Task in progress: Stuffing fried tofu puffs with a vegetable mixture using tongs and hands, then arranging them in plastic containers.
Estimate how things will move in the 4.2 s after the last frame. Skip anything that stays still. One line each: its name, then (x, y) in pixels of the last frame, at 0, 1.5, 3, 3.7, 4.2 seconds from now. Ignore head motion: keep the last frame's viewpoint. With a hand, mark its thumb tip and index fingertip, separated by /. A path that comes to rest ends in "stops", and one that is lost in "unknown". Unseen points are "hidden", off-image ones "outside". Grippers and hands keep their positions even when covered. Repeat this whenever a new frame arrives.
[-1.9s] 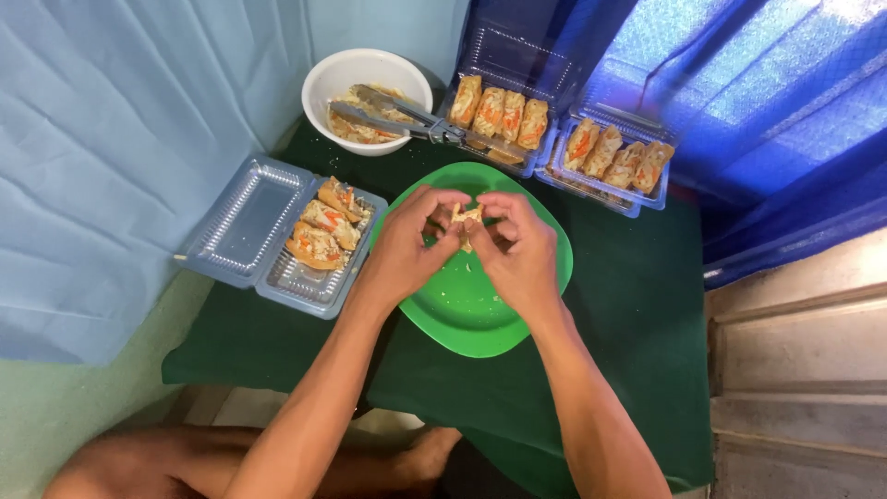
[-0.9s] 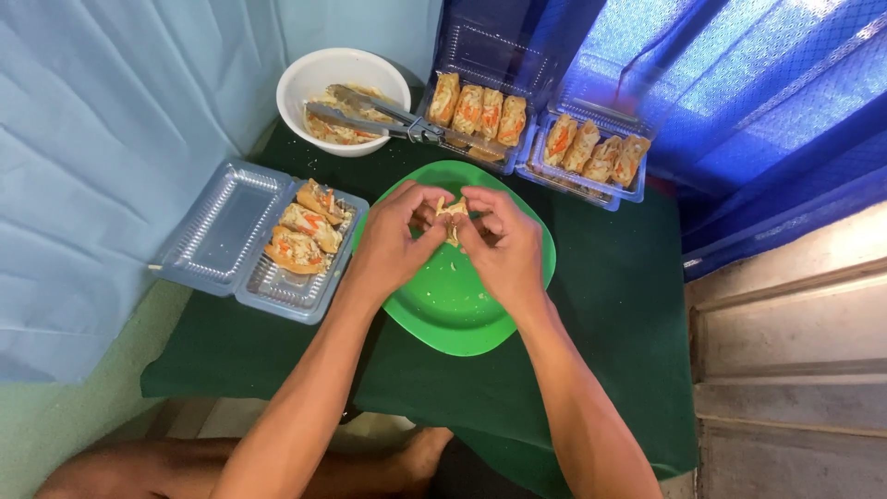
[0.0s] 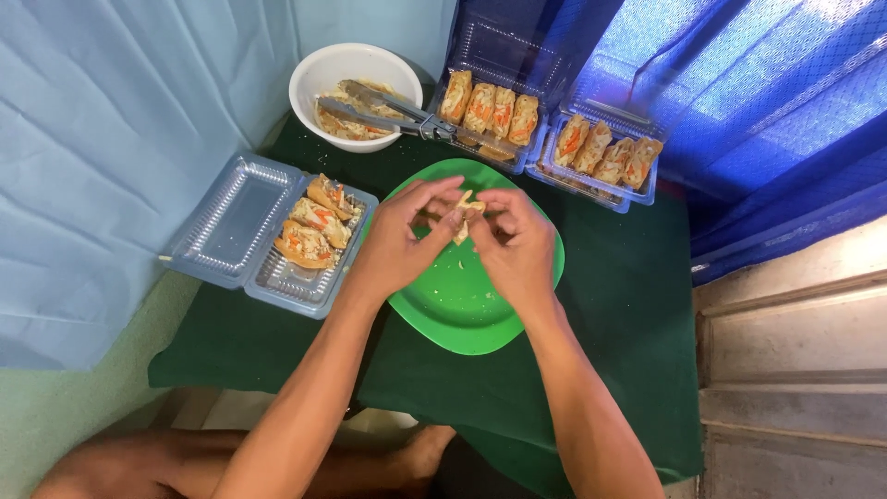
fried tofu puff: (467, 215) (465, 215) (475, 211) (468, 196) (452, 199)
left hand: (456, 217)/(464, 184) (456, 218)/(449, 207) (466, 240)/(472, 190) (456, 219)/(447, 192) (437, 202)/(443, 180)

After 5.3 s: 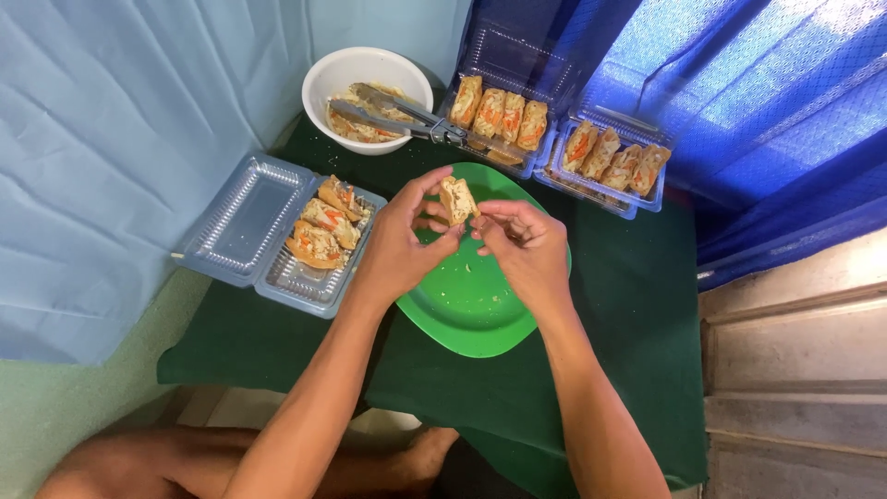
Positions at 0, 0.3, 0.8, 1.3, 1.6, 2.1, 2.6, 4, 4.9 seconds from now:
fried tofu puff: (457, 201) (473, 219) (464, 204) (437, 177) (440, 178) (446, 183) (450, 184) (390, 172) (258, 163)
left hand: (460, 234)/(446, 171) (467, 250)/(476, 191) (463, 235)/(458, 174) (443, 203)/(416, 151) (446, 204)/(422, 152) (455, 212)/(428, 159) (457, 214)/(428, 159) (404, 207)/(367, 140) (286, 187)/(228, 146)
right hand: (482, 224)/(481, 208) (487, 218)/(488, 204) (514, 209)/(506, 206) (521, 198)/(527, 248) (525, 202)/(520, 182) (482, 209)/(485, 219) (477, 211)/(469, 210) (486, 212)/(477, 207) (396, 325)/(409, 291)

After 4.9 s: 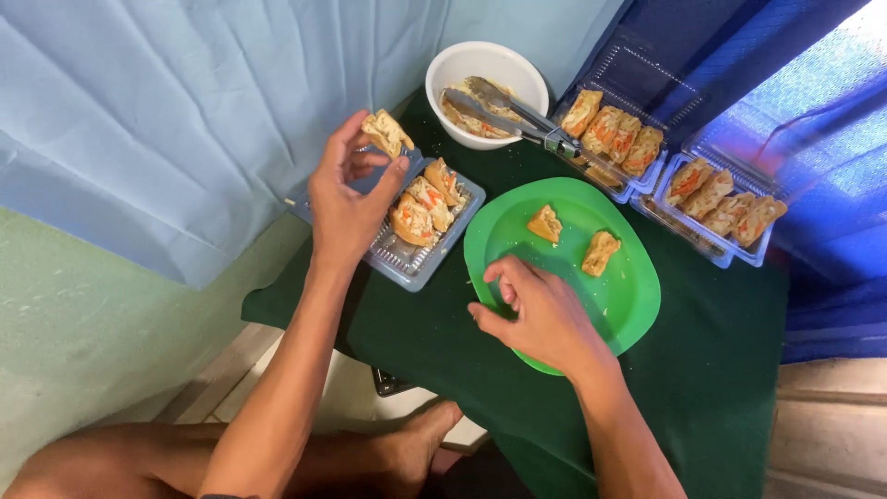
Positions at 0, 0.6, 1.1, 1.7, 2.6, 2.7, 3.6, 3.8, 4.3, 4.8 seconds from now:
fried tofu puff: (387, 134) (405, 132) (396, 158) (413, 181) (446, 231) (444, 231) (445, 218) (454, 226) (474, 231) (472, 230)
green plastic plate: (563, 274) (617, 290) stops
left hand: (406, 162)/(364, 114) (422, 161)/(383, 111) (413, 188)/(374, 134) (426, 207)/(399, 149) (450, 262)/(446, 207) (451, 261)/(445, 209) (453, 242)/(437, 195) (460, 254)/(444, 201) (466, 241)/(454, 193) (469, 239)/(469, 220)
right hand: (475, 317)/(493, 287) (527, 310)/(533, 277) (488, 271)/(488, 264) (447, 260)/(442, 241) (475, 248)/(451, 235) (480, 252)/(451, 239) (504, 239)/(485, 214) (491, 229)/(489, 204) (487, 229)/(490, 215) (484, 230)/(482, 215)

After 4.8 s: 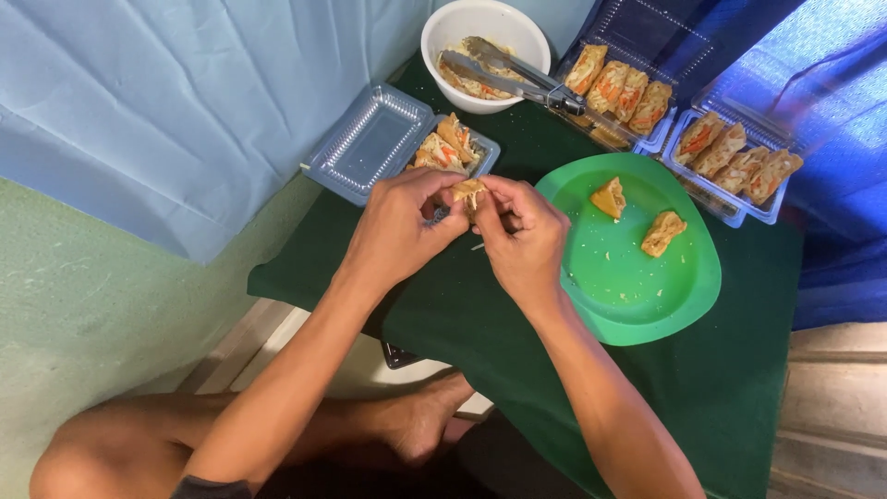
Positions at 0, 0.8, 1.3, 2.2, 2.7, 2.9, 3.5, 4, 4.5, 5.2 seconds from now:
fried tofu puff: (470, 193) (467, 196) (471, 189) (475, 192) (483, 194) (482, 191) (473, 177) (475, 175) (471, 166) (444, 23)
left hand: (467, 201)/(467, 182) (463, 201)/(465, 186) (469, 197)/(466, 184) (470, 201)/(469, 176) (475, 226)/(482, 153) (482, 226)/(488, 157) (471, 218)/(466, 141) (473, 210)/(470, 151) (466, 181)/(442, 130) (425, 16)/(423, 13)
right hand: (482, 192)/(480, 177) (477, 200)/(470, 178) (479, 194)/(479, 170) (487, 197)/(488, 170) (492, 188)/(496, 170) (494, 185)/(497, 166) (507, 190)/(482, 174) (481, 192)/(484, 180) (482, 191)/(485, 176) (527, 105)/(542, 74)

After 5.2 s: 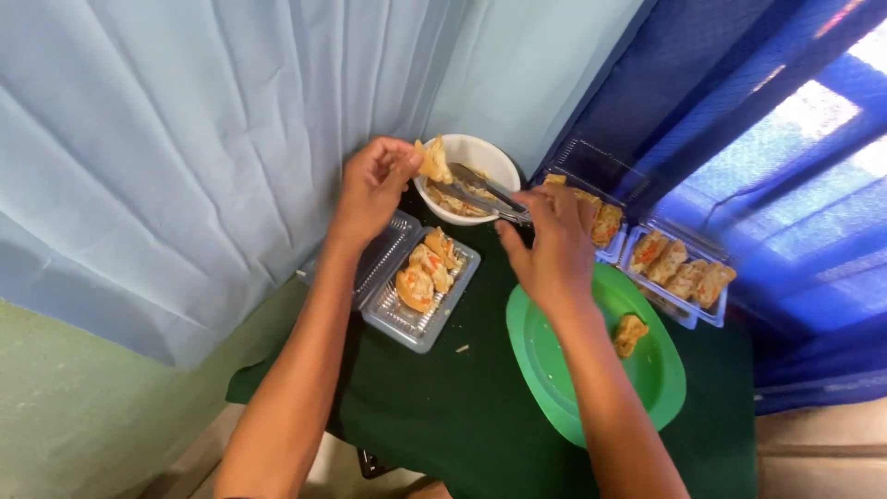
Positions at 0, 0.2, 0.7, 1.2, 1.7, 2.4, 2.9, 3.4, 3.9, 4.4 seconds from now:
fried tofu puff: (434, 161) (436, 161) (434, 165) (433, 171) (432, 175) (432, 179) (431, 178) (429, 178) (433, 204) hidden
metal tongs: (489, 198) (489, 196) (516, 157) (557, 176) (529, 183) (532, 179) (529, 179) (518, 185) (511, 226) hidden
left hand: (418, 155)/(417, 152) (423, 155)/(419, 154) (422, 157)/(418, 160) (420, 161)/(416, 165) (420, 166)/(416, 169) (418, 170)/(414, 172) (417, 169)/(412, 172) (417, 169)/(412, 172) (412, 196)/(404, 210) (400, 258)/(397, 265)
right hand: (505, 226)/(517, 203) (507, 222)/(512, 200) (524, 144)/(545, 143) (571, 167)/(593, 158) (533, 171)/(558, 162) (535, 173)/(561, 161) (530, 173)/(558, 163) (520, 179)/(545, 167) (518, 223)/(543, 219) (517, 242)/(539, 258)

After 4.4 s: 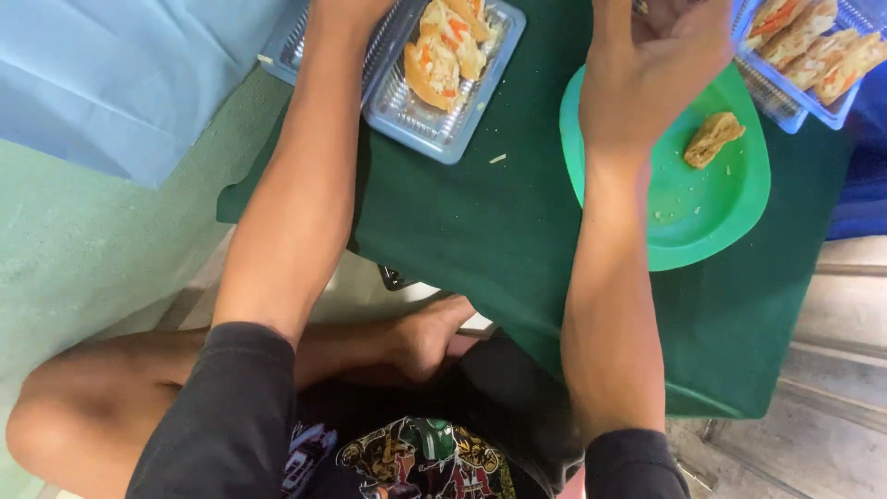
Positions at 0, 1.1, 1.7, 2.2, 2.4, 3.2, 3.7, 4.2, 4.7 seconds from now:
left hand: (410, 16)/(407, 32) outside outside outside outside outside outside outside outside

